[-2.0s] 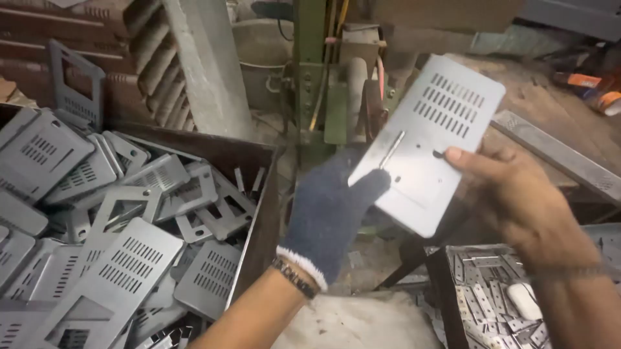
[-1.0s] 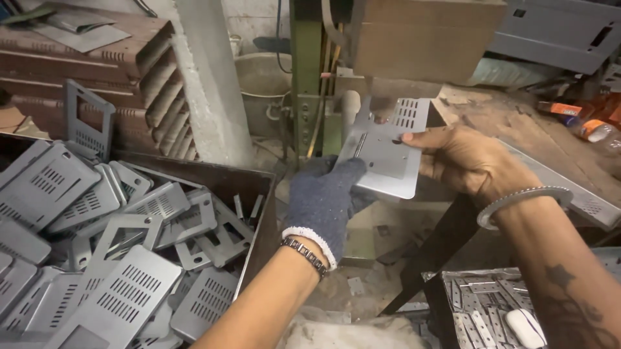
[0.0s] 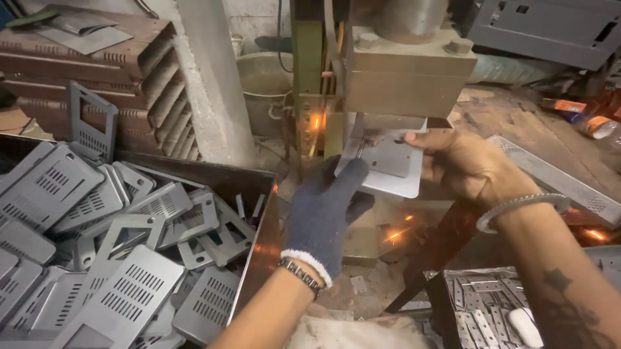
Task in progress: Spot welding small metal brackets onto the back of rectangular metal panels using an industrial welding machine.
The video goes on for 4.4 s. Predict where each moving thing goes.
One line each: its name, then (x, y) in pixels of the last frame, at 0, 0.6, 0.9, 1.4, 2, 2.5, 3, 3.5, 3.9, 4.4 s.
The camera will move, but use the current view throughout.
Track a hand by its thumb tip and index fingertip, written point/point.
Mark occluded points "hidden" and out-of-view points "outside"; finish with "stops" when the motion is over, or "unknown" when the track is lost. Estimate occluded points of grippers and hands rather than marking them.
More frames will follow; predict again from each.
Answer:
gray vented metal panel with hinged flap: (388, 145) (390, 139) (389, 140) (388, 138) (387, 143) (389, 137) (392, 139) (401, 144) (395, 134) (394, 143)
left hand: (356, 166)/(356, 155) (358, 167)/(358, 156) (356, 165)/(356, 154) (355, 165)/(354, 155) (354, 163)/(354, 153) (354, 167)/(355, 154) (355, 168)/(356, 154) (363, 163)/(358, 142) (354, 157)/(351, 153) (357, 158)/(356, 154)
right hand: (411, 137)/(409, 127) (410, 134)/(406, 126) (409, 130)/(404, 119) (408, 130)/(404, 122) (413, 130)/(409, 124) (411, 127)/(407, 117) (412, 132)/(403, 128) (421, 139)/(408, 127) (415, 124)/(408, 117) (423, 126)/(416, 112)

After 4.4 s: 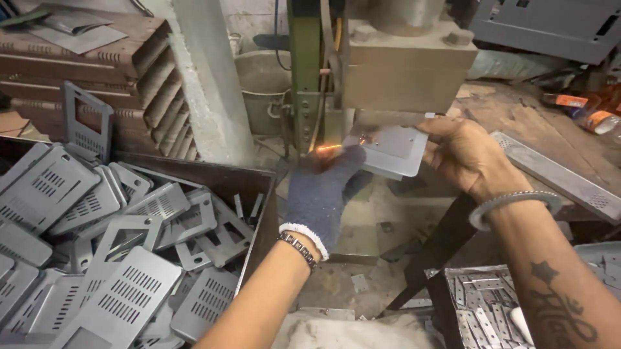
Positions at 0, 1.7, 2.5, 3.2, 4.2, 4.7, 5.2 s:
gray vented metal panel with square cutout: (116, 306) (128, 309) (311, 209) (334, 235) (316, 232) (332, 237) (336, 239)
small steel hinge bracket: hidden hidden hidden hidden hidden (392, 244) (371, 261)
left hand: (356, 154)/(355, 150) (227, 206)/(229, 193) (265, 203)/(268, 189) (328, 250)/(335, 235) (321, 253)/(326, 237) (340, 267)/(345, 249) (343, 269)/(352, 255)
right hand: (423, 121)/(416, 107) (600, 300)/(592, 297) (468, 295)/(466, 288) (410, 249)/(387, 245) (471, 301)/(502, 301) (408, 245)/(407, 242) (385, 276)/(381, 267)

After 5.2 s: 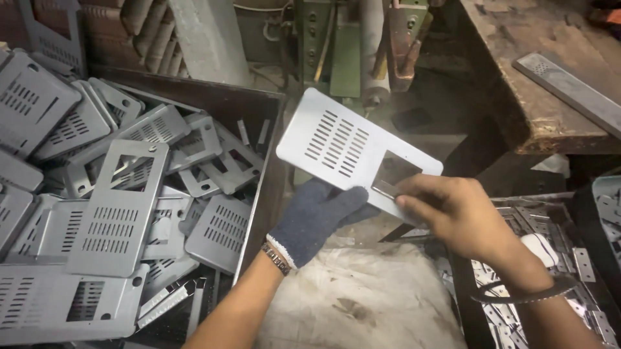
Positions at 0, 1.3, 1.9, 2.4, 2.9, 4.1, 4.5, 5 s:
gray vented metal panel with square cutout: (359, 157) (346, 149) (344, 145) (341, 143) (350, 93) (366, 28) stops
small steel hinge bracket: (388, 188) (380, 173) (378, 171) (379, 167) (403, 113) (414, 38) stops
left hand: (358, 195)/(368, 180) (341, 180)/(344, 165) (339, 180)/(343, 163) (337, 176)/(345, 158) (348, 132)/(357, 113) (376, 41)/(373, 32) (371, 45)/(366, 35) (341, 45)/(335, 34)
right hand: (403, 203)/(398, 194) (418, 195)/(412, 189) (419, 191)/(412, 187) (420, 189)/(413, 184) (466, 138)/(449, 131) (473, 44)/(469, 51) stops

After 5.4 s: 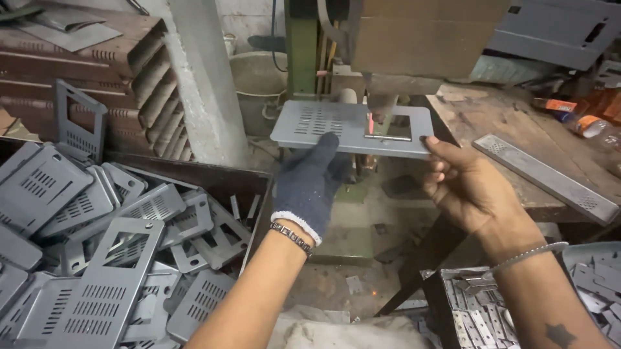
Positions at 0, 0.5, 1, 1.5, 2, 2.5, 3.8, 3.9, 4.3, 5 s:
gray vented metal panel with square cutout: (352, 129) (352, 128) (351, 130) (349, 114) (332, 125) (330, 128) (343, 292) (352, 300) (395, 274) (389, 268)
small steel hinge bracket: (387, 137) (389, 138) (387, 138) (389, 142) (364, 133) hidden (312, 316) (322, 308) (360, 279) (351, 286)
left hand: (329, 141)/(329, 135) (331, 141)/(327, 136) (332, 141)/(331, 135) (336, 135)/(336, 129) (307, 132)/(311, 138) (308, 134)/(309, 134) (334, 256)/(341, 255) (344, 267)/(351, 262) (351, 282)/(361, 285) (350, 273)/(358, 274)
right hand: (435, 139)/(434, 143) (434, 143)/(429, 144) (436, 145)/(434, 149) (422, 153)/(420, 155) (408, 140)/(408, 145) (410, 142)/(398, 143) (419, 271)/(384, 266) (393, 276)/(378, 265) (444, 252)/(432, 240) (437, 251)/(428, 238)

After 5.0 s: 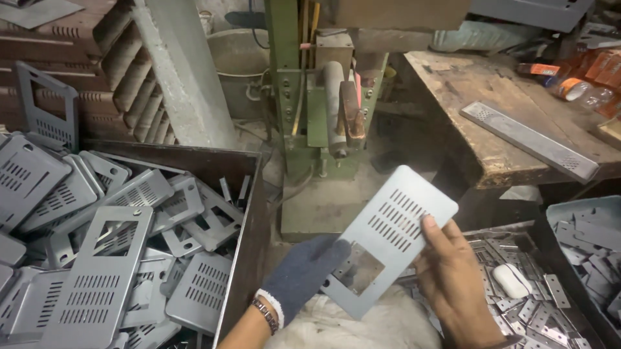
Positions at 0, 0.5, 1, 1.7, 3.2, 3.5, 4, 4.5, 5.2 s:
gray vented metal panel with square cutout: (384, 240) (397, 234) (398, 234) (373, 218) (378, 220) (384, 226) (386, 222) (390, 230) (376, 231)
small steel hinge bracket: (347, 260) (364, 244) (367, 249) (350, 231) (355, 233) (359, 239) (361, 237) (366, 241) (354, 241)
left hand: (346, 247)/(354, 248) (348, 256)/(360, 239) (352, 263)/(365, 246) (339, 252)/(332, 228) (341, 253)/(346, 231) (347, 256)/(352, 237) (347, 256)/(357, 239) (349, 261)/(365, 241) (340, 260)/(347, 244)
right hand: (432, 220)/(422, 208) (446, 211)/(433, 198) (457, 209)/(436, 197) (355, 322)/(357, 317) (417, 252)/(385, 256) (401, 235)/(395, 225) (404, 231)/(398, 218) (543, 243)/(536, 239) (589, 251)/(579, 239)

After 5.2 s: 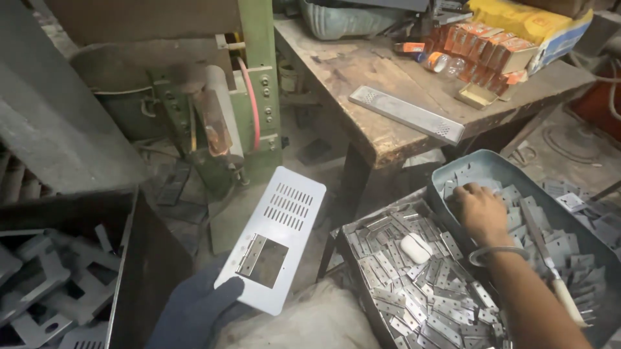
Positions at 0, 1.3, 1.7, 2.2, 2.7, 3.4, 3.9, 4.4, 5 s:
gray vented metal panel with square cutout: (273, 238) (271, 229) (272, 231) (280, 236) (281, 237) (282, 232) (284, 231) (281, 228) (253, 148)
small steel hinge bracket: (251, 255) (245, 248) (246, 247) (252, 252) (252, 250) (252, 246) (256, 247) (252, 244) (221, 156)
small gray square metal plate: hidden (270, 251) (271, 252) (274, 259) (274, 260) (275, 256) (277, 257) (274, 254) (251, 171)
left hand: (235, 281)/(247, 260) (237, 276)/(245, 250) (238, 276)/(247, 250) (240, 277)/(256, 260) (237, 275)/(253, 262) (238, 274)/(250, 255) (242, 270)/(235, 250) (240, 271)/(236, 248) (207, 194)/(218, 175)
right hand: (465, 202)/(457, 193) (287, 267)/(274, 265) (292, 271)/(272, 268) (303, 239)/(302, 232) (303, 243)/(305, 234) (304, 240)/(307, 231) (305, 242)/(309, 232) (302, 239)/(305, 228) (290, 143)/(295, 135)

